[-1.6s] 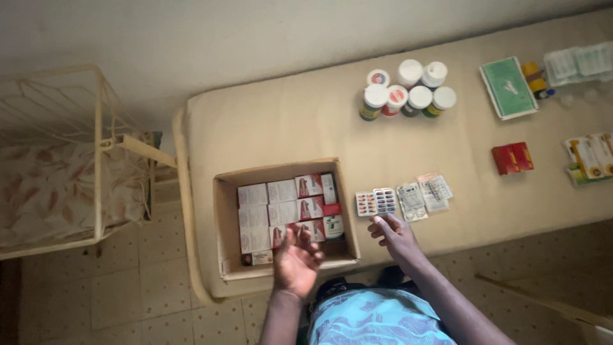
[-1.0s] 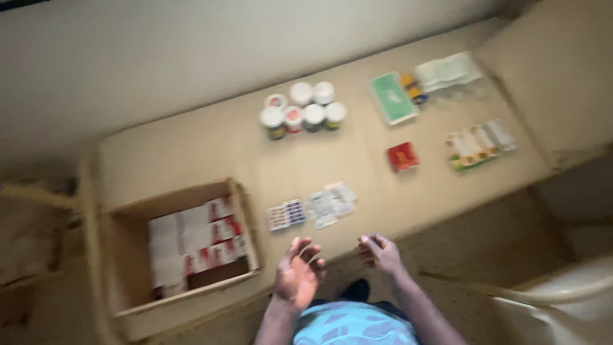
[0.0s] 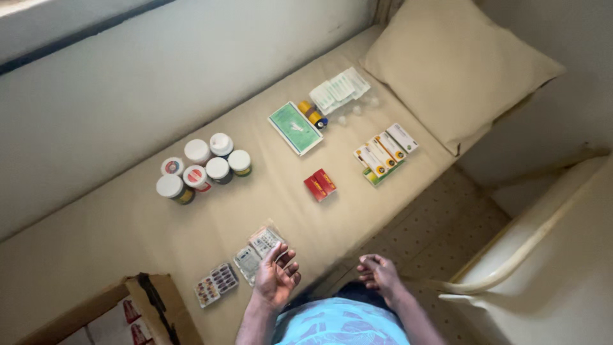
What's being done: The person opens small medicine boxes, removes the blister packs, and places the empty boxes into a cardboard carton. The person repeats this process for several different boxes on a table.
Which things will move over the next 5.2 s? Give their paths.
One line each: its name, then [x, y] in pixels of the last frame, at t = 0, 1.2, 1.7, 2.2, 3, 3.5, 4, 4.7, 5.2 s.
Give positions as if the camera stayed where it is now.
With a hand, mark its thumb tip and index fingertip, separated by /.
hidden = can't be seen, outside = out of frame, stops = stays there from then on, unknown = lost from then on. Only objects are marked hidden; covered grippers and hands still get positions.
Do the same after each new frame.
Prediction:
small red medicine box: [315, 187] [315, 187] [321, 183] [321, 210] [268, 245] [268, 255] [273, 242] [261, 238] [263, 236]
left hand: [277, 247]/[283, 248] [284, 260]/[290, 259] [293, 256]/[298, 256] [323, 211]/[315, 210] [277, 250]/[258, 231] [272, 266]/[260, 244] [281, 247]/[265, 230] [271, 241]/[255, 224] [271, 239]/[254, 220]
right hand: [363, 259]/[362, 262] [336, 194]/[315, 177] [330, 184]/[312, 170] [336, 220]/[315, 181] [276, 244]/[282, 242] [273, 249]/[279, 254] [284, 229]/[289, 236] [277, 221]/[274, 215] [274, 229]/[274, 217]

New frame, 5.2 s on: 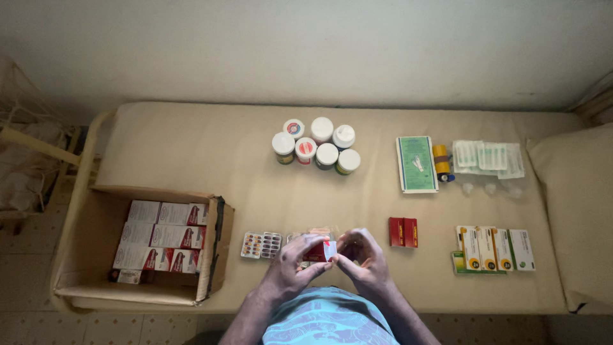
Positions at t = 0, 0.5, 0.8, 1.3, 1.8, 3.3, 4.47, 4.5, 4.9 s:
small red medicine box: [319, 251] [323, 252] [318, 248] [317, 251] [339, 264] [312, 257] [306, 267] stops
left hand: [328, 267]/[325, 237] [332, 268]/[331, 238] [329, 256]/[319, 230] [330, 258]/[324, 236] [326, 254]/[329, 242] [318, 274]/[328, 247] [308, 281]/[320, 265] [308, 281]/[320, 265] [311, 286]/[321, 268]
right hand: [335, 256]/[342, 246] [338, 250]/[340, 253] [329, 256]/[329, 244] [329, 252]/[329, 247] [338, 239]/[335, 242] [339, 260]/[331, 254] [330, 284]/[317, 266] [330, 285]/[317, 267] [327, 279]/[320, 270]

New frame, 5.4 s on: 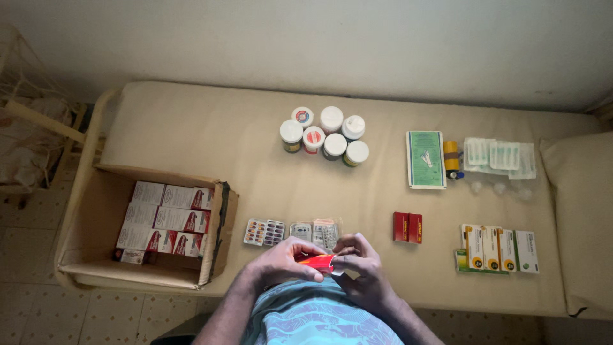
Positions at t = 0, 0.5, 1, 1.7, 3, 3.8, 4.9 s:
small red medicine box: [317, 263] [315, 264] [321, 264] [316, 265] [302, 244] stops
left hand: [318, 283]/[329, 265] [317, 282]/[320, 266] [323, 284]/[326, 263] [319, 284]/[323, 267] [314, 262]/[315, 237] [318, 260]/[315, 235] [312, 255]/[317, 230]
right hand: [333, 275]/[332, 266] [328, 277]/[326, 266] [334, 275]/[336, 269] [328, 278]/[328, 266] [355, 254]/[358, 236] [348, 252]/[350, 239] [349, 245]/[349, 238]

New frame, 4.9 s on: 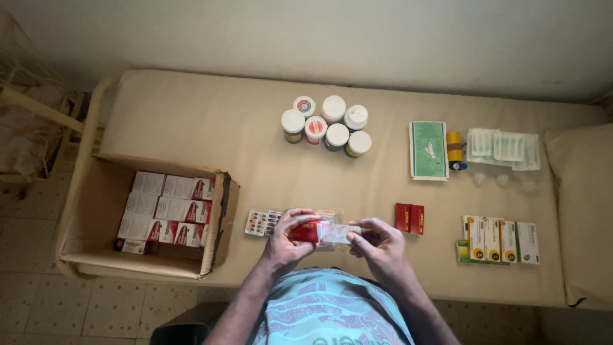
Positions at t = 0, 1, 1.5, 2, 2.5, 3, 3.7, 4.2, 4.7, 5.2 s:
small red medicine box: [305, 232] [313, 247] [313, 240] [317, 232] [317, 235] [318, 237] [328, 225] [322, 235] [328, 231] [330, 234]
left hand: [313, 245]/[318, 220] [319, 264]/[331, 237] [324, 257]/[327, 231] [328, 245]/[324, 222] [328, 250]/[327, 225] [326, 251]/[330, 225] [325, 249]/[322, 207] [306, 228]/[319, 228] [306, 231]/[326, 216] [310, 234]/[322, 210]
right hand: [350, 235]/[350, 228] [333, 243]/[338, 242] [331, 244]/[335, 237] [338, 243]/[335, 235] [341, 237]/[344, 229] [335, 235]/[336, 235] [347, 226]/[346, 214] [341, 240]/[338, 230] [347, 230]/[338, 228] [350, 232]/[342, 237]

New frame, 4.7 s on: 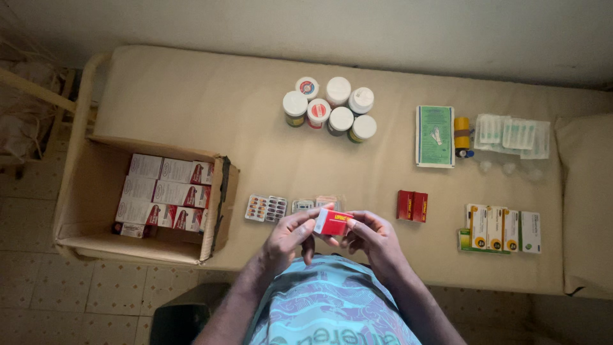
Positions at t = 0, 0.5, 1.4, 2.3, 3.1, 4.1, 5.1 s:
small red medicine box: [333, 222] [336, 225] [327, 229] [315, 236] [273, 253] [331, 272] [287, 247]
left hand: [312, 223]/[332, 207] [316, 227]/[329, 201] [317, 227]/[325, 219] [302, 242]/[304, 231] [259, 247]/[269, 243] [321, 267]/[328, 264] [271, 236]/[284, 239]
right hand: [353, 221]/[344, 218] [356, 224]/[348, 228] [336, 242]/[339, 246] [326, 246]/[323, 236] [280, 265]/[281, 247] [342, 279]/[339, 264] [311, 242]/[311, 233]

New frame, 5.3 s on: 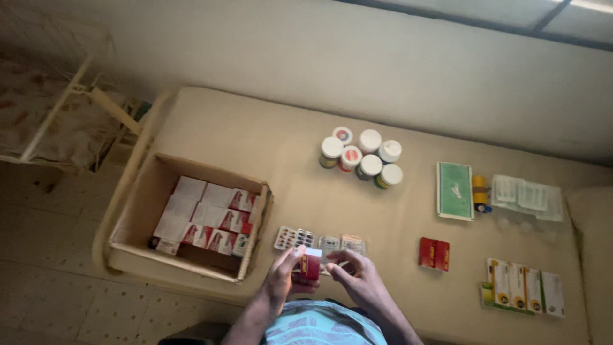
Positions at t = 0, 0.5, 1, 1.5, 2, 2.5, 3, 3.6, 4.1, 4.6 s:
small red medicine box: [310, 265] [295, 255] [293, 250] [297, 251] [281, 247] [224, 231] [190, 240] [182, 239] [192, 250] [201, 249]
left hand: [299, 248]/[311, 255] [293, 258]/[289, 252] [277, 251]/[276, 245] [278, 252]/[274, 248] [263, 248]/[258, 246] [206, 234]/[201, 231] [174, 239]/[171, 236] [163, 239]/[162, 237] [127, 239]/[120, 230] [131, 235]/[126, 230]
right hand: [330, 267]/[329, 260] [304, 258]/[300, 251] [315, 254]/[305, 245] [316, 247]/[319, 241] [304, 247]/[302, 246] [302, 249]/[300, 249] [274, 254]/[273, 254] [200, 237]/[201, 232] [194, 248]/[205, 245] [216, 243]/[218, 243]

